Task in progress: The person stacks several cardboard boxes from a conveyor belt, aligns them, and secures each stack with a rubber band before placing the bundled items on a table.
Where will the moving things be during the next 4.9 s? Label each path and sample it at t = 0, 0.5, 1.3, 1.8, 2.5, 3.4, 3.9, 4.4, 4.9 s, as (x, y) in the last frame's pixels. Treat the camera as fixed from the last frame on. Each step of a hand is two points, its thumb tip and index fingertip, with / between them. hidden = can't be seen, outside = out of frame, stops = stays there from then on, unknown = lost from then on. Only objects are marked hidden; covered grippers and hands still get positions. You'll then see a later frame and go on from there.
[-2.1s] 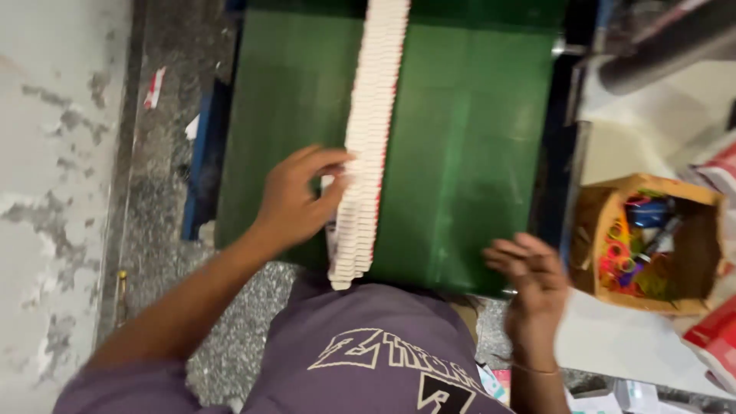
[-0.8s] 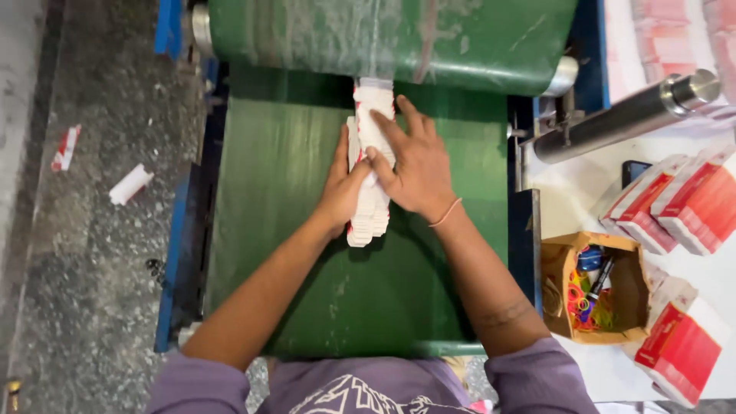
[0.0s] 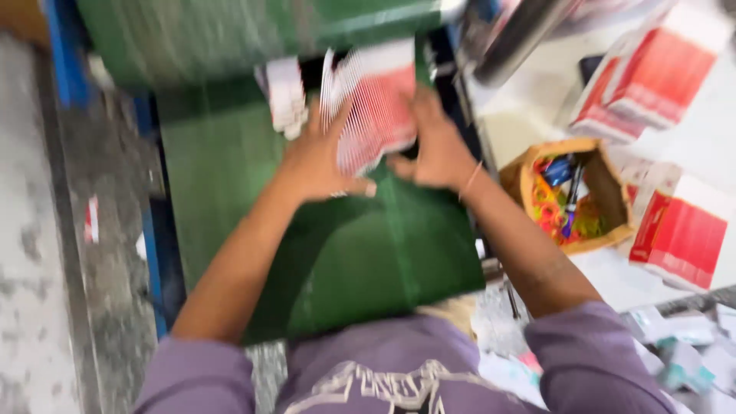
stack of red-and-white flat cartons: (370, 109) (373, 83) (398, 221) (469, 273) (554, 300) (480, 257) (491, 249) (516, 206) outside
left hand: (370, 194)/(346, 102) (385, 166)/(353, 67) (366, 247)/(376, 176) (434, 182)/(441, 165) (565, 189)/(557, 179) (432, 239)/(430, 240) (447, 190)/(466, 156) (471, 311)/(493, 273) (476, 286)/(485, 271)
right hand: (387, 167)/(400, 96) (373, 152)/(395, 67) (407, 246)/(391, 186) (465, 321)/(465, 252) (543, 331)/(528, 265) (482, 276)/(461, 233) (472, 283)/(481, 212) (523, 205)/(492, 194) (674, 213)/(692, 187)

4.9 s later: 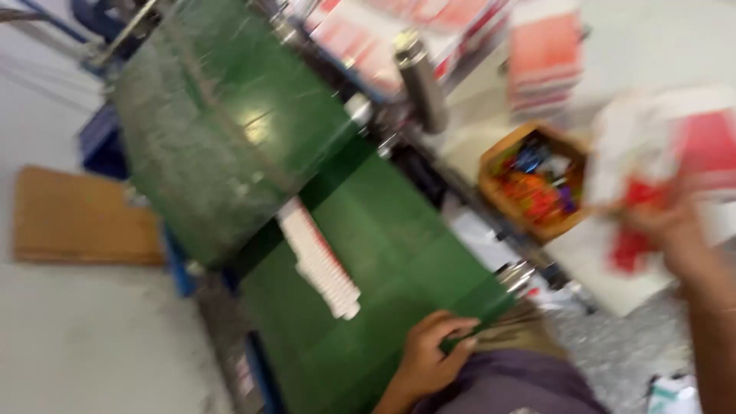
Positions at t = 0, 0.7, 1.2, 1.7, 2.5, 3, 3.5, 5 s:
stack of red-and-white flat cartons: (635, 184) outside (662, 191) (663, 165) (611, 120) (514, 150) stops
stack of red-and-white flat cartons: (320, 260) (320, 260) (320, 260) (320, 260) (320, 260) (320, 260) (320, 260) (216, 263)
pile of bundled red-and-white cartons: (704, 140) (704, 140) (704, 140) (704, 140) (555, 125) (479, 139) stops
left hand: (462, 344)/(463, 326) (424, 329)/(427, 313) (432, 331)/(432, 315) (441, 338)/(442, 316) (443, 375)/(449, 350) (449, 378)/(457, 362) (268, 372)/(260, 353) (259, 267)/(236, 252)
right hand: (574, 204)/(581, 173) (728, 210)/outside (650, 195)/(704, 175) (619, 212)/(689, 175) (538, 172)/(605, 141) (623, 193)/(649, 179) (401, 288)/(392, 270) (253, 284)/(251, 241)

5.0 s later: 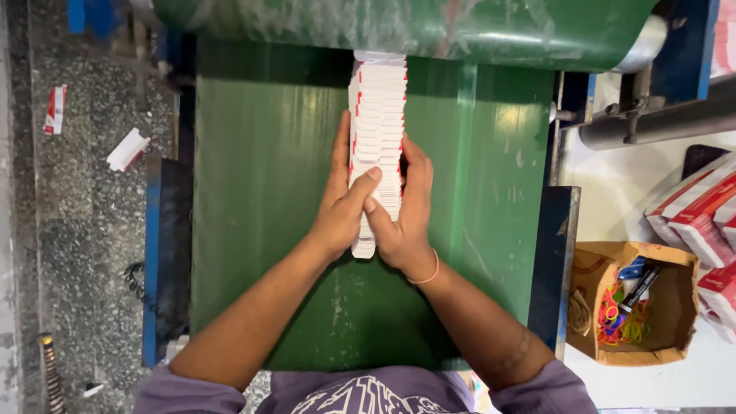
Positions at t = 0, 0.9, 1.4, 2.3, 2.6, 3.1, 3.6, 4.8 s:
stack of red-and-white flat cartons: (377, 155) (371, 191) (400, 261) (477, 146) (462, 194) (444, 325) outside (456, 370)
left hand: (377, 174)/(349, 115) (376, 203)/(349, 140) (360, 327)/(373, 259) (441, 262)/(432, 115) (413, 244)/(434, 155) (404, 335)/(440, 271) (578, 314)/(580, 308) (426, 315)/(440, 311)
right hand: (366, 197)/(402, 139) (370, 164)/(379, 118) (403, 309)/(435, 244) (428, 193)/(528, 122) (440, 226)/(465, 183) (435, 352)/(450, 294) outside/(501, 399) outside/(449, 335)

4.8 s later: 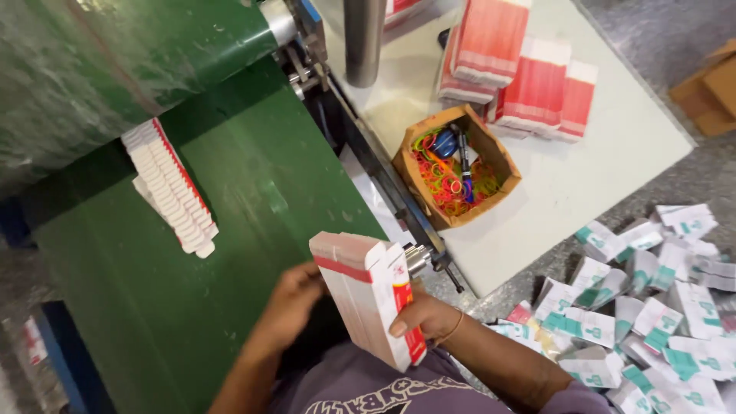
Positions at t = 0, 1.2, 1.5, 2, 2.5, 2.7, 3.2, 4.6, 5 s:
stack of red-and-white flat cartons: (368, 299) (405, 223) (609, 119) (616, 93) hidden hidden hidden hidden hidden
stack of red-and-white flat cartons: (173, 187) (173, 187) (173, 187) (173, 187) (173, 187) (173, 187) (219, 190) (227, 208) (231, 204)
left hand: (321, 278)/(334, 268) (360, 329)/(354, 310) (364, 322)/(365, 308) (365, 315)/(363, 305) (286, 312)/(284, 307) (183, 314)/(167, 297) (214, 214)/(239, 211) (200, 222)/(188, 201) (224, 222)/(194, 204)
right hand: (398, 326)/(361, 280) (397, 239)/(396, 211) (581, 128)/(632, 95) (577, 73)/(633, 83) (478, 124)/(483, 90) (295, 246)/(284, 217) (227, 226)/(237, 183) (221, 227)/(217, 192) (226, 227)/(226, 195)

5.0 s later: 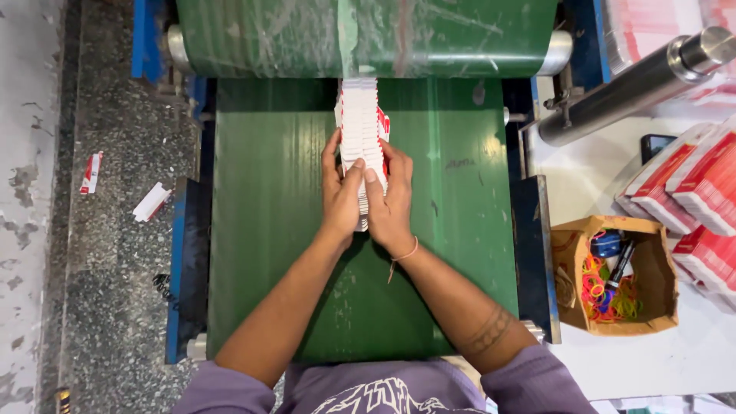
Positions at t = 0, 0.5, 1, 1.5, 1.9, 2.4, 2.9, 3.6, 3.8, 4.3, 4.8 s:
stack of red-and-white flat cartons: (362, 149) (358, 159) (357, 168) (346, 152) (345, 162) (330, 182) (354, 231) (448, 123) (442, 138) (439, 124) (486, 308)
left hand: (359, 163)/(341, 131) (360, 177)/(340, 142) (359, 188)/(339, 156) (351, 142)/(315, 109) (356, 166)/(325, 129) (349, 175)/(315, 140) (347, 229)/(325, 177) (414, 187)/(404, 94) (420, 203)/(409, 116) (417, 187)/(391, 112) (387, 307)/(409, 241)
right hand: (368, 171)/(382, 143) (372, 182)/(379, 156) (373, 192)/(382, 168) (367, 154)/(369, 130) (367, 180)/(371, 154) (335, 174)/(342, 117) (361, 214)/(369, 169) (405, 201)/(440, 124) (403, 199)/(429, 127) (399, 143)/(456, 92) (418, 316)/(426, 261)

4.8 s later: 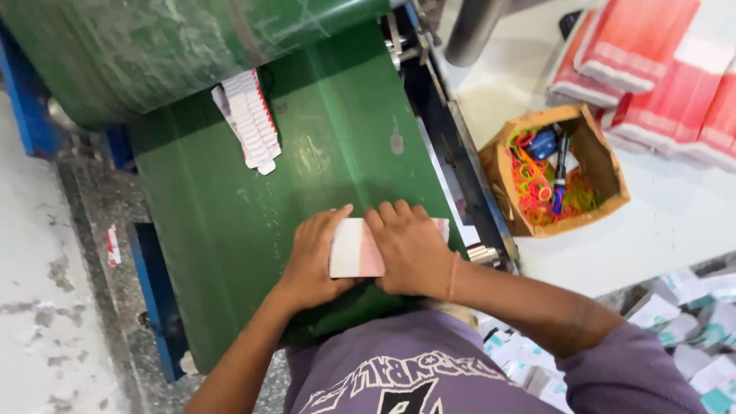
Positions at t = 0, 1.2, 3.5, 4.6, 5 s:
stack of red-and-white flat cartons: (382, 247) (572, 288) (661, 109) (715, 125) (715, 125)
left hand: (359, 274)/(348, 208) (547, 170)/(541, 169) (442, 299)/(446, 284) (498, 213)/(506, 195) (549, 182)/(541, 172)
right hand: (385, 272)/(371, 219) (541, 340)/(517, 260) (698, 98)/(708, 94) (544, 176)/(559, 155) (552, 178)/(566, 157)

